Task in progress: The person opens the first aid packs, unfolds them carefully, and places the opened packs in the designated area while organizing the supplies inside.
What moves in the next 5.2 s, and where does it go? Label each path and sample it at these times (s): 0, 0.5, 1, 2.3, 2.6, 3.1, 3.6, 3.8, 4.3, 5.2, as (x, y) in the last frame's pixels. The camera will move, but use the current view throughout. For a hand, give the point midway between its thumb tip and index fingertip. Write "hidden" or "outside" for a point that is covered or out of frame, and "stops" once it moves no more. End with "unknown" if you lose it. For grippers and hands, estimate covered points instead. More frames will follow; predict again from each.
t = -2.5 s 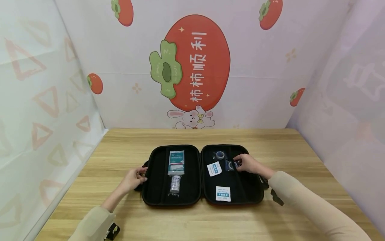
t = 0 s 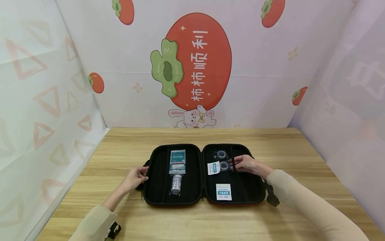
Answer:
white and teal wipe packet: (214, 168) (214, 168) (214, 168) (214, 168) (214, 168) (212, 170) (213, 170) (213, 169) (218, 166) (234, 167)
right hand: (232, 166) (235, 165) (238, 161) (219, 164) (217, 166) (217, 168) (215, 168) (215, 168) (220, 163) (236, 162)

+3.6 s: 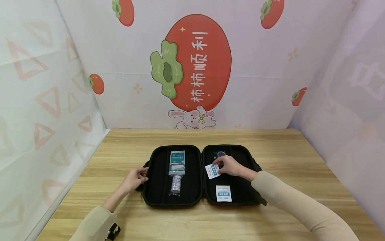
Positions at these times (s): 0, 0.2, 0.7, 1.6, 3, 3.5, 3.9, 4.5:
white and teal wipe packet: (212, 171) (213, 170) (217, 167) (234, 168) (247, 173) (244, 176) (240, 177) (233, 178)
right hand: (215, 169) (215, 168) (220, 163) (236, 162) (250, 168) (246, 171) (243, 173) (239, 174)

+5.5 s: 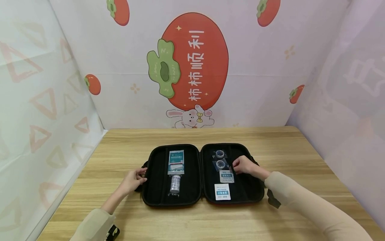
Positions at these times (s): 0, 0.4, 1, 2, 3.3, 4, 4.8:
right hand: (235, 172) (234, 171) (232, 170) (239, 167) (227, 180) (224, 189) (222, 193)

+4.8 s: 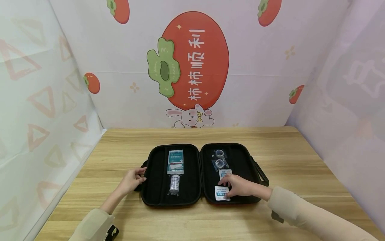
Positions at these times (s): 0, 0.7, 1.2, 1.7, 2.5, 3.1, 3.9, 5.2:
white and teal wipe packet: (222, 193) (222, 193) (223, 192) (227, 190) (233, 191) (237, 191) (244, 184) hidden
right hand: (222, 193) (219, 191) (221, 188) (224, 185) (230, 186) (235, 187) (248, 180) unknown

